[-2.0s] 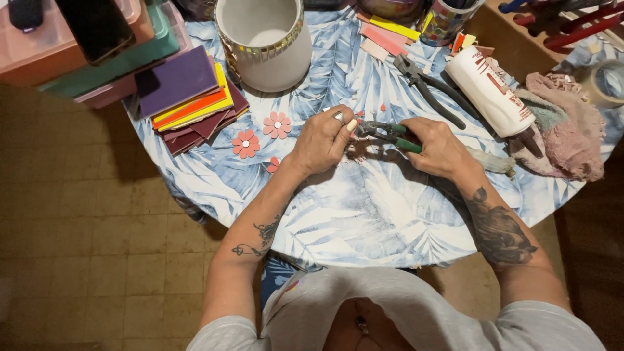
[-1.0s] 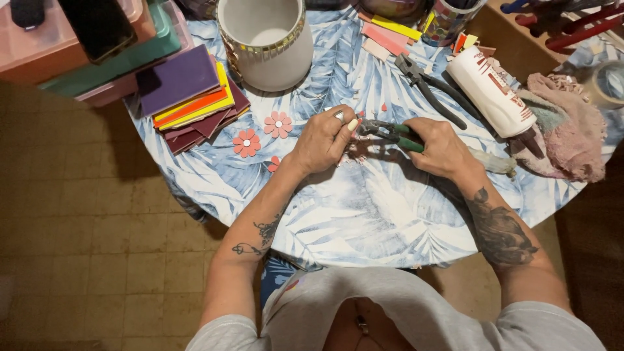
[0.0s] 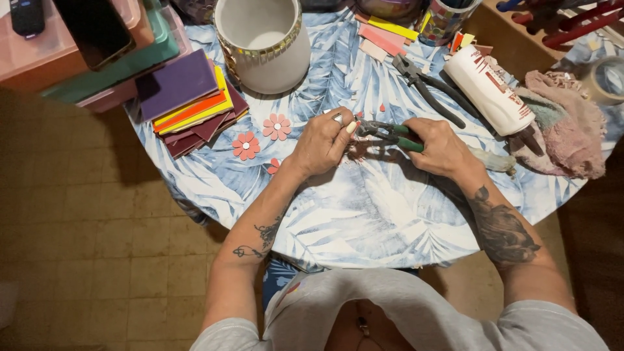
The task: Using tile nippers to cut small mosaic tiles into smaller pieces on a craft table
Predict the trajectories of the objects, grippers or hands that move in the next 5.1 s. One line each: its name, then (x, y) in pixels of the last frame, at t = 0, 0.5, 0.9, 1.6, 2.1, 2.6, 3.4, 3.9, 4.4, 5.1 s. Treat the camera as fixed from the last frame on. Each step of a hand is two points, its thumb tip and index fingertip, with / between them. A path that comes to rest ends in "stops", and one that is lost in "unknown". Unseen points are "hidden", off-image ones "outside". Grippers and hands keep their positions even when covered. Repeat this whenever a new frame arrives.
green-handled tile nippers: (387, 133) (387, 133) (387, 133) (387, 131) (387, 132) (390, 128) (409, 105) (406, 106) (401, 114) (401, 117)
small red petal-shaped tile piece: (357, 125) (356, 125) (356, 126) (357, 125) (357, 125) (355, 121) (268, 192) (269, 189) (279, 180) (279, 180)
left hand: (352, 124)/(348, 134) (353, 125)/(349, 134) (354, 126)/(350, 134) (351, 124)/(349, 133) (352, 125)/(350, 135) (351, 124)/(348, 133) (271, 200)/(261, 200) (274, 194)/(271, 196) (287, 200)/(275, 185) (289, 188)/(282, 176)
right hand: (404, 144)/(402, 134) (403, 145)/(402, 137) (403, 145)/(403, 135) (402, 144)/(399, 129) (404, 144)/(402, 131) (405, 145)/(401, 128) (398, 130)/(401, 134) (396, 131)/(399, 134) (392, 133)/(395, 136) (392, 136)/(396, 136)

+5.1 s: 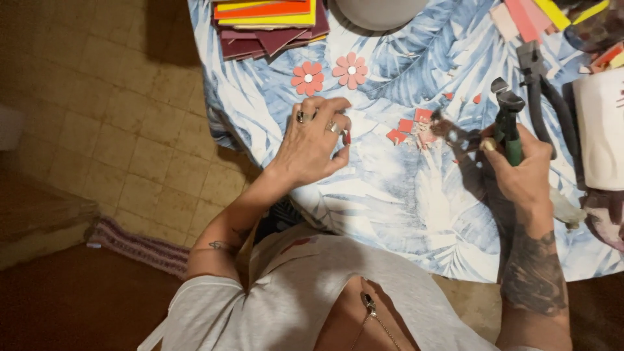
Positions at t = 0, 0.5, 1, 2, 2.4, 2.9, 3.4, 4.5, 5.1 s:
green-handled tile nippers: (507, 122) (508, 128) (505, 129) (536, 120) (529, 111) (519, 111) (519, 111) (505, 116) (495, 118)
red square tile piece: (396, 137) (396, 137) (396, 137) (396, 137) (396, 137) hidden hidden (467, 87) (459, 87)
left hand: (343, 148)/(342, 131) (357, 139)/(362, 116) (335, 148)/(334, 126) (362, 155)/(365, 129) (387, 129)/(402, 118) (401, 133)/(419, 121) (376, 157)/(395, 135) (459, 86)/(476, 64) (465, 91)/(465, 75)
right hand: (484, 139)/(485, 138) (476, 150)/(481, 145) (476, 150)/(480, 147) (498, 141)/(490, 138) (494, 138)/(491, 140) (489, 138)/(489, 134) (491, 138)/(491, 135) (512, 145)/(521, 121) (504, 144)/(512, 122)

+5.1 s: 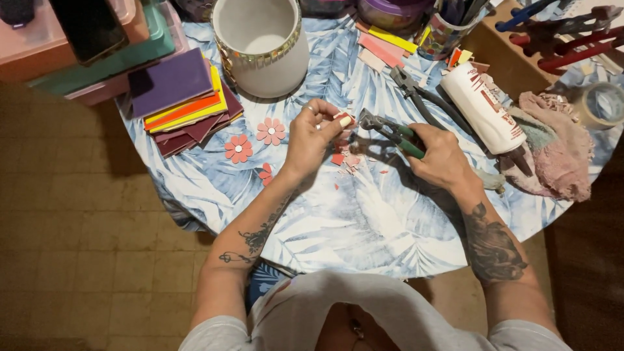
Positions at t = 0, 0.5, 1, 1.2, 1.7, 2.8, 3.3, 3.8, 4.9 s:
green-handled tile nippers: (390, 132) (384, 135) (383, 137) (384, 138) (383, 138) stops
right hand: (406, 148)/(404, 130) (399, 153)/(399, 135) (397, 154)/(399, 135) (401, 153)/(401, 141) (400, 153)/(401, 141) (397, 152)/(403, 148) (394, 157)/(393, 136) (397, 150)/(402, 148) (393, 154)/(393, 140)

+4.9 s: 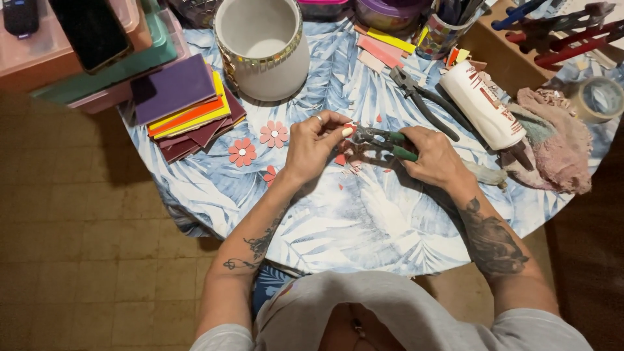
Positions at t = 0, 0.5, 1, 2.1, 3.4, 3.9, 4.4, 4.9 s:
left hand: (347, 131)/(349, 121) (349, 131)/(351, 122) (351, 134)/(354, 124) (348, 135)/(352, 128) (348, 139)/(356, 136) (348, 138)/(356, 134) (349, 140)/(355, 136) (347, 128)/(343, 119)

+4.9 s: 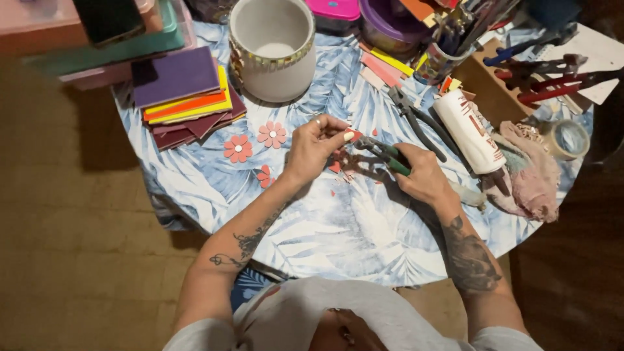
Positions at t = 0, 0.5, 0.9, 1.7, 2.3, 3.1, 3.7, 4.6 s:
left hand: (349, 136)/(346, 127) (348, 135)/(346, 127) (349, 137)/(347, 130) (350, 138)/(350, 130) (351, 138)/(353, 130) (350, 142)/(354, 134) (351, 142)/(357, 137) (351, 144)/(349, 153)

